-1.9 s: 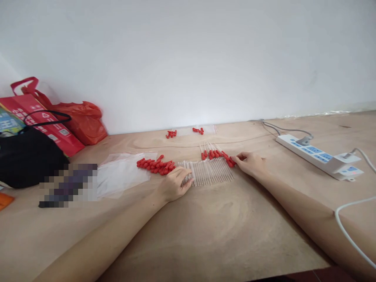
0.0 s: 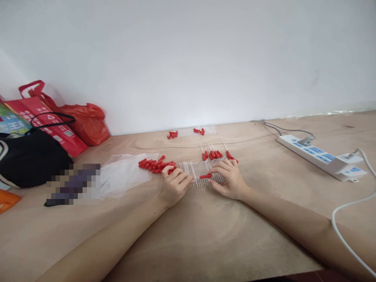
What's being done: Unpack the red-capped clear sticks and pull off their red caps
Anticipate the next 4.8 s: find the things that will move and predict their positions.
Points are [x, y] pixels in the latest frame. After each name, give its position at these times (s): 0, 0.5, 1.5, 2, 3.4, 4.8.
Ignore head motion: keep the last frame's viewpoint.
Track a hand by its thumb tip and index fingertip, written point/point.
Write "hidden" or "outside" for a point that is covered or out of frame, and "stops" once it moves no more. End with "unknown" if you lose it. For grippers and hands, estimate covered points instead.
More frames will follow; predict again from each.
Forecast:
red cap: [206, 176] [205, 185] [238, 153] [236, 159] stops
clear stick: [193, 179] [195, 185] [194, 166] [200, 172] hidden hidden
red cap: [229, 154] [229, 154] [229, 154] [229, 154] [212, 179] [236, 147]
clear stick: [225, 146] [225, 146] [225, 146] [225, 146] [199, 180] [182, 170]
left hand: [193, 179]/[194, 178] [192, 184]/[193, 186] [190, 168]/[198, 163] [206, 183]/[205, 176] [198, 184]/[199, 176] [182, 174]/[187, 170]
right hand: [209, 181]/[208, 175] [207, 187]/[206, 187] [238, 154]/[239, 155] [235, 156]/[236, 161] [211, 180]/[213, 180] [237, 150]/[233, 148]

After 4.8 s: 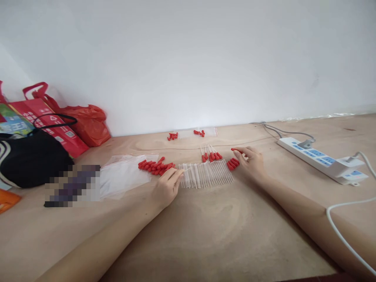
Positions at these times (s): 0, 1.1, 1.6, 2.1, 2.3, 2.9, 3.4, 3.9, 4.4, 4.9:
red cap: [236, 150] [238, 160] [238, 161] [237, 161] [236, 162] [236, 162] [236, 162] hidden hidden hidden
clear stick: [182, 172] [202, 173] hidden hidden hidden hidden hidden hidden hidden hidden
red cap: [219, 156] [219, 156] [221, 157] [226, 159] [209, 177] [204, 187] [204, 191] [233, 158] [240, 159] [242, 158]
clear stick: hidden [213, 148] [214, 150] [214, 153] [195, 178] [193, 188] [195, 190] [179, 171] [203, 166] [203, 173]
left hand: [181, 176]/[186, 172] [212, 193]/[207, 177] [185, 187]/[186, 178] [185, 182]/[187, 170] [190, 182]/[193, 171] [192, 185]/[192, 187] [192, 189]/[193, 191] [172, 180]/[178, 172] [205, 171]/[209, 171] [217, 193]/[212, 176]
right hand: [237, 152]/[233, 150] [237, 156]/[239, 159] [216, 160]/[220, 159] [227, 162]/[223, 161] [214, 180]/[210, 178] [205, 189]/[205, 188] [207, 193]/[206, 194] [232, 160]/[230, 160] [238, 156]/[240, 158] [238, 156]/[238, 160]

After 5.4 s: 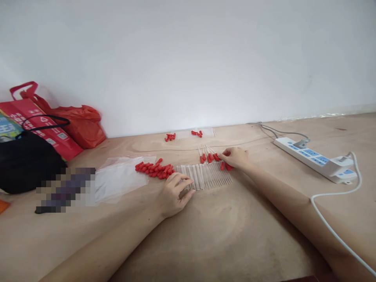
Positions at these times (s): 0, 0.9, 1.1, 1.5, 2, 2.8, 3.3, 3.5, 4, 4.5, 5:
red cap: [217, 157] [206, 184] [206, 185] [205, 189] [228, 156] [246, 150] [245, 154] hidden hidden hidden [238, 159]
clear stick: [211, 150] [196, 184] [195, 186] [195, 189] [182, 171] [203, 172] hidden hidden hidden hidden hidden
red cap: hidden [217, 158] [217, 158] [217, 158] [217, 158] [217, 158] [217, 158] [217, 158] [217, 158] [219, 154] [207, 185]
clear stick: hidden hidden hidden hidden hidden [210, 150] [210, 150] [210, 150] [210, 150] [213, 149] [197, 185]
left hand: [192, 190]/[194, 183] [193, 185]/[196, 181] [194, 186]/[194, 186] [194, 188]/[194, 190] [179, 179]/[185, 173] [219, 191]/[210, 182] [200, 194]/[199, 185] [192, 193]/[192, 184] [193, 191]/[192, 184] [191, 190]/[191, 183] [193, 185]/[197, 179]
right hand: [219, 155]/[223, 158] [211, 184]/[211, 185] [206, 188]/[205, 182] [207, 189]/[205, 189] [227, 158]/[223, 156] [242, 152]/[242, 152] [236, 154]/[239, 158] [236, 154]/[240, 160] [227, 154]/[230, 156] [218, 154]/[223, 160] [209, 187]/[214, 188]

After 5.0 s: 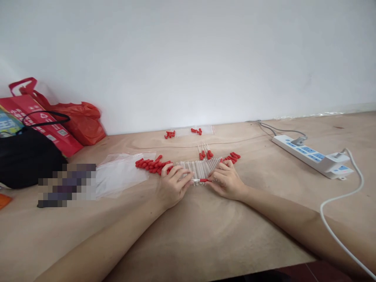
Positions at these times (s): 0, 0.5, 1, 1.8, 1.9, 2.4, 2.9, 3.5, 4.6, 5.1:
red cap: [205, 180] [204, 183] [222, 168] [227, 156] [234, 151] [240, 149] [238, 154] stops
clear stick: [196, 180] [194, 184] [182, 177] [186, 173] [187, 173] [188, 173] hidden hidden hidden hidden
red cap: [211, 154] [211, 154] [211, 154] [211, 154] [211, 154] [211, 154] [211, 154] [212, 153] [204, 181] [204, 185]
clear stick: [206, 146] [206, 146] [206, 146] [206, 146] [206, 146] [206, 146] [206, 146] [207, 146] [194, 182] [195, 185]
left hand: [192, 180]/[195, 175] [191, 183]/[190, 185] [178, 178]/[179, 180] [187, 176]/[190, 171] [189, 178]/[191, 174] [193, 185]/[193, 176] [191, 182]/[192, 175] [190, 179]/[191, 174] [193, 181]/[194, 181] [188, 182]/[188, 184]
right hand: [207, 182]/[212, 183] [205, 184]/[206, 183] [219, 170]/[218, 172] [224, 158]/[222, 156] [230, 153]/[230, 153] [235, 149]/[235, 148] [238, 147]/[238, 153] [207, 151]/[214, 156] [203, 184]/[202, 180] [212, 183]/[208, 186]

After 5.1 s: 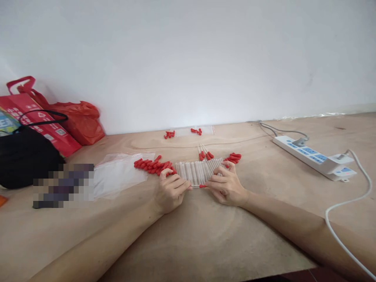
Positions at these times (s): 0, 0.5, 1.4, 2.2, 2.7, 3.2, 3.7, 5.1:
red cap: [203, 186] [236, 146] [235, 154] hidden hidden hidden hidden hidden
clear stick: [194, 186] [190, 162] [206, 169] hidden hidden hidden hidden hidden
red cap: [210, 155] [210, 155] [210, 155] [211, 155] [214, 158] [202, 180] [203, 185] [231, 158]
clear stick: [205, 148] [205, 148] [205, 148] [206, 148] [197, 159] [194, 181] [195, 185] [182, 173]
left hand: [187, 183]/[187, 186] [184, 169]/[191, 161] [225, 189]/[215, 175] [187, 180]/[187, 174] [182, 174]/[183, 160] [192, 182]/[193, 181] [187, 184]/[188, 186] [184, 183]/[183, 171]
right hand: [212, 185]/[208, 187] [237, 149]/[235, 145] [233, 154]/[235, 154] [210, 152]/[215, 157] [216, 160]/[216, 160] [203, 183]/[202, 178] [209, 185]/[208, 187] [228, 160]/[231, 161]

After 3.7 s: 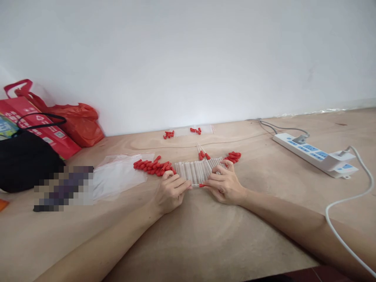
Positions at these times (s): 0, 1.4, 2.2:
red cap: [203, 186] [231, 157] hidden
clear stick: [194, 186] [181, 174] hidden
left hand: [187, 184]/[188, 186] [183, 184]/[183, 172] [164, 173]/[172, 163]
right hand: [208, 185]/[208, 187] [227, 159]/[231, 160] [206, 153]/[211, 156]

